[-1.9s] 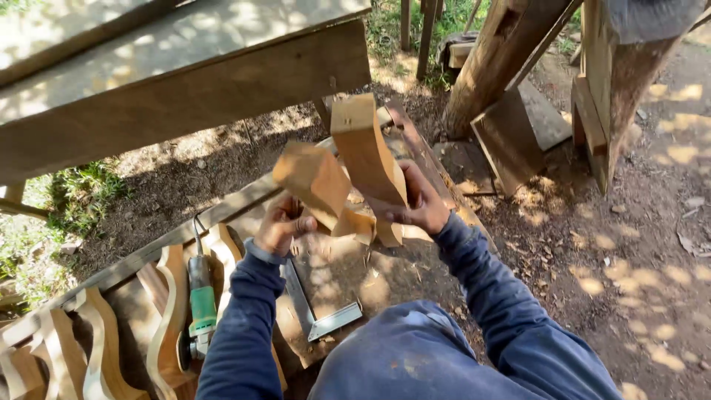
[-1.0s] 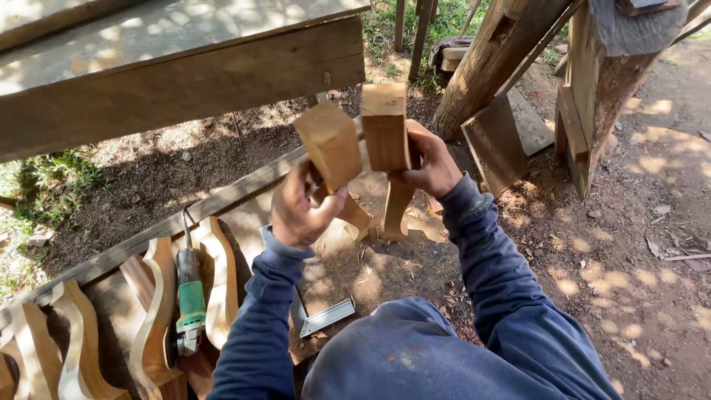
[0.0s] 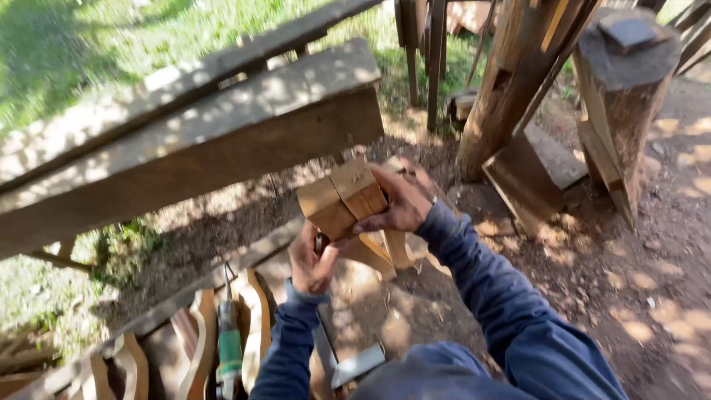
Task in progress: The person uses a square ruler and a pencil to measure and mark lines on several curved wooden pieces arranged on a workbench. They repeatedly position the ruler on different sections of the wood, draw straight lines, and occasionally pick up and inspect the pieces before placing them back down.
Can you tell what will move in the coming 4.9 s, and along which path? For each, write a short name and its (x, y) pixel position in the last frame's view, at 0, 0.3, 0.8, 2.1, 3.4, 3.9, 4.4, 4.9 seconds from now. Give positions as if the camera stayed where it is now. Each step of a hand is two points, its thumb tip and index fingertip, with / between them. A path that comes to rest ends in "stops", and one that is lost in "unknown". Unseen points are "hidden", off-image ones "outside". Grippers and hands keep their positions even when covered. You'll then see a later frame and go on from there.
curved wooden furniture leg: (344, 229) (334, 223) (323, 216) (325, 220) (325, 220) (324, 221) (322, 220) (329, 216)
curved wooden furniture leg: (372, 206) (366, 200) (358, 194) (352, 196) (352, 199) (351, 200) (350, 199) (359, 192)
left hand: (339, 241)/(328, 209) (329, 247)/(325, 217) (327, 239)/(307, 217) (332, 235)/(312, 208) (329, 235)/(310, 204) (330, 236)/(307, 204) (329, 235)/(307, 204) (334, 232)/(313, 203)
right hand: (358, 234)/(355, 168) (359, 234)/(350, 176) (348, 231)/(343, 158) (341, 228)/(330, 173) (340, 226)/(331, 166) (339, 227)/(329, 169) (338, 227)/(328, 171) (348, 219)/(342, 172)

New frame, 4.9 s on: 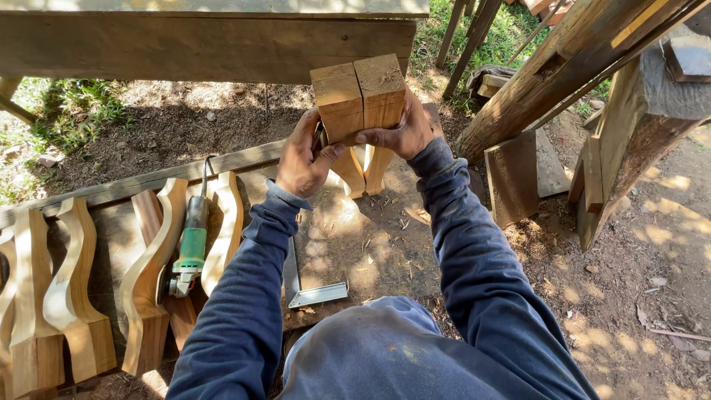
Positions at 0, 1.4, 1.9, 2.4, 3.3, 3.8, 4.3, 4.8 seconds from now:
curved wooden furniture leg: (342, 128) (346, 130) (344, 136) (338, 137) (278, 197) (150, 277) (118, 309) (126, 246)
curved wooden furniture leg: (381, 113) (388, 115) (385, 115) (376, 116) (421, 116) (429, 143) (438, 169) (445, 193)
silver pencil: hidden hidden hidden hidden hidden (175, 325) (217, 342) hidden
left hand: (342, 146)/(330, 108) (344, 148)/(328, 105) (344, 148)/(329, 115) (339, 151)/(326, 118) (257, 195)/(221, 182) (74, 376)/(111, 345) (140, 375)/(159, 350) (169, 362)/(175, 375)
right hand: (362, 138)/(370, 87) (366, 144)/(381, 99) (363, 143)/(371, 84) (357, 146)/(362, 82) (431, 121)/(428, 92) unknown

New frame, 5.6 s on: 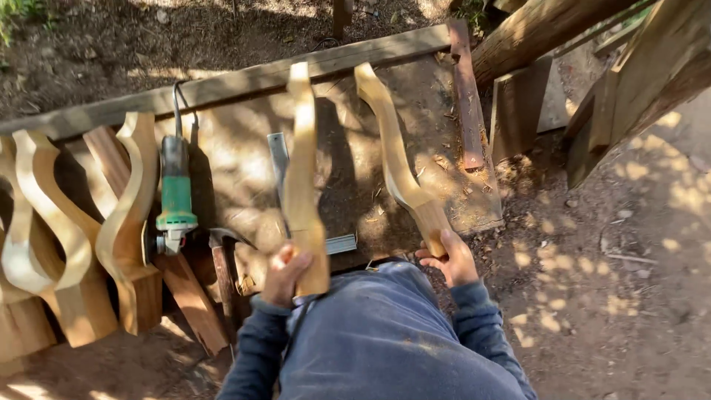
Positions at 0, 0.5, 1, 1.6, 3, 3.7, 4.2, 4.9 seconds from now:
curved wooden furniture leg: (398, 167) (412, 163) (412, 163) (412, 163) (417, 153) (408, 147) (393, 150) (225, 136)
curved wooden furniture leg with a knot: (301, 183) (387, 152) (460, 153) (442, 150) (428, 155) (419, 154) (439, 152) (420, 140)
left hand: (307, 255)/(313, 240) (387, 232)/(391, 216) (393, 208)/(391, 204) (374, 216)/(376, 222) (404, 215)/(394, 220) (399, 211)/(389, 217) (394, 221)/(386, 225) (270, 185)/(252, 187)
right hand: (448, 232)/(432, 231) (462, 221)/(456, 214) (488, 246)/(471, 213) (475, 232)/(468, 208) (437, 246)/(438, 236) (436, 245)/(431, 233) (468, 236)/(441, 234) (442, 221)/(415, 224)

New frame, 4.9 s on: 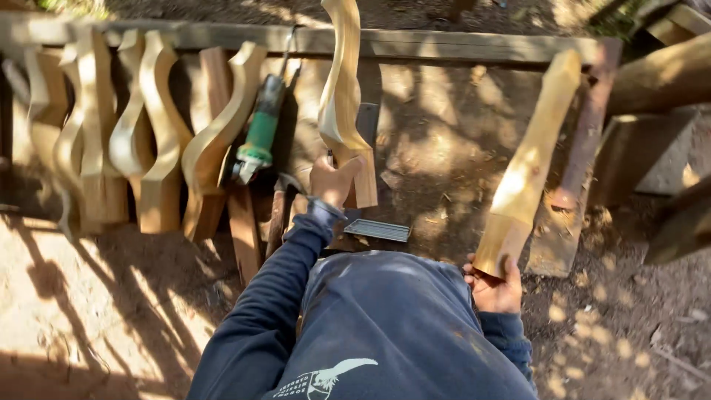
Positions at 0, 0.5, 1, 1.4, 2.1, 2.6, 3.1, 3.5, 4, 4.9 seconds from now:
curved wooden furniture leg: (341, 100) (325, 91) stops
metal try square ruler: (364, 217) (364, 217) (364, 217) (417, 230) (535, 321) (556, 317) (539, 303) (540, 302) (541, 304) (545, 312)
silver pencil: hidden hidden hidden hidden (396, 237) (514, 211) (528, 216) (530, 221) (534, 221) (546, 248)
left hand: (360, 158)/(342, 154) (362, 220)/(349, 196) (378, 247)/(380, 226) (435, 273)/(438, 246) (402, 177)/(408, 215) (527, 219)/(534, 212) (553, 225)/(566, 217) (534, 232)/(569, 223) (536, 237)/(571, 223) (557, 264)/(556, 260)
right hand: (514, 258)/(483, 247) (486, 251)/(479, 243) (470, 263)/(477, 244) (509, 286)/(550, 276) (530, 355)/(515, 343) (538, 348)/(525, 337) (523, 335)/(511, 329) (525, 333)/(512, 328) (527, 334)/(514, 329) (523, 325)/(513, 323)

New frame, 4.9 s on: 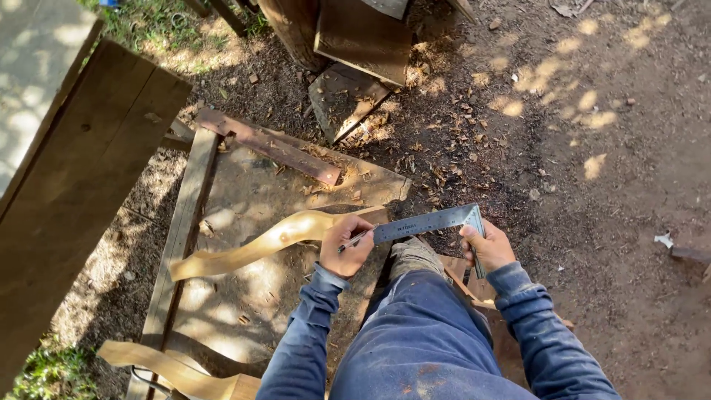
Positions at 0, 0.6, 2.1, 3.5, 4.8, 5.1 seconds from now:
curved wooden furniture leg with a knot: (283, 233) (283, 233) (310, 249) (292, 239) (309, 270) (316, 253)
metal try square ruler: (440, 220) (435, 224) (431, 245) (258, 221) (366, 206) (401, 209)
silver pencil: (352, 241) (356, 242) (293, 259) (296, 289) (347, 286) (301, 257)
left hand: (369, 233)/(369, 230) (373, 235)/(372, 232) (313, 255)/(307, 239) (316, 281)/(292, 257) (373, 280)/(348, 252) (316, 270)/(305, 246)
right hand: (464, 228)/(463, 233) (460, 232)/(460, 239) (476, 241)/(469, 247) (361, 213)/(363, 196) (386, 228)/(386, 226) (423, 237)/(416, 230)

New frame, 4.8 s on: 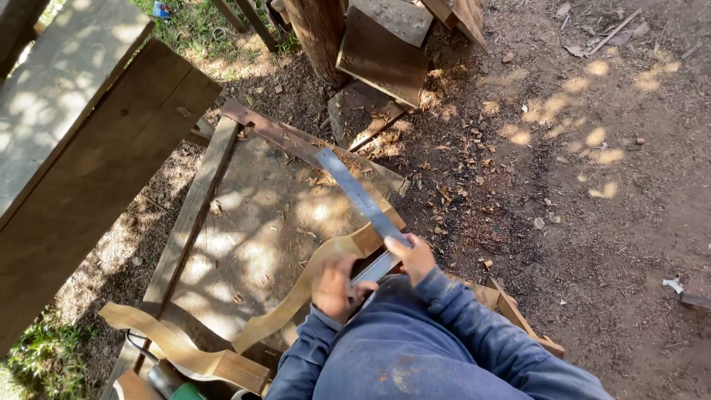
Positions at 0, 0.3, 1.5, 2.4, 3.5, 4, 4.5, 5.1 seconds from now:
curved wooden furniture leg with a knot: (314, 272) (322, 259) (255, 327) stops
metal try square ruler: (372, 217) (404, 221) (381, 262) (345, 285) (351, 283) (348, 284) (336, 222) (330, 260)
silver pencil: (349, 289) (308, 260) (318, 309) (302, 335) (309, 308) (308, 307) (262, 352) (304, 334)
left hand: (375, 285)/(352, 257) (321, 274)/(312, 250) (324, 310)/(316, 301) (309, 323)/(297, 321) (320, 299)/(319, 297) (319, 300)/(319, 298) (269, 329)/(285, 324) (317, 322)/(322, 324)
right hand: (390, 239)/(391, 238) (425, 247)/(419, 241) (390, 248)/(392, 243) (357, 276)/(344, 273) (357, 277)/(342, 276) (356, 278)/(341, 277) (346, 227)/(347, 233) (324, 261)/(322, 223)

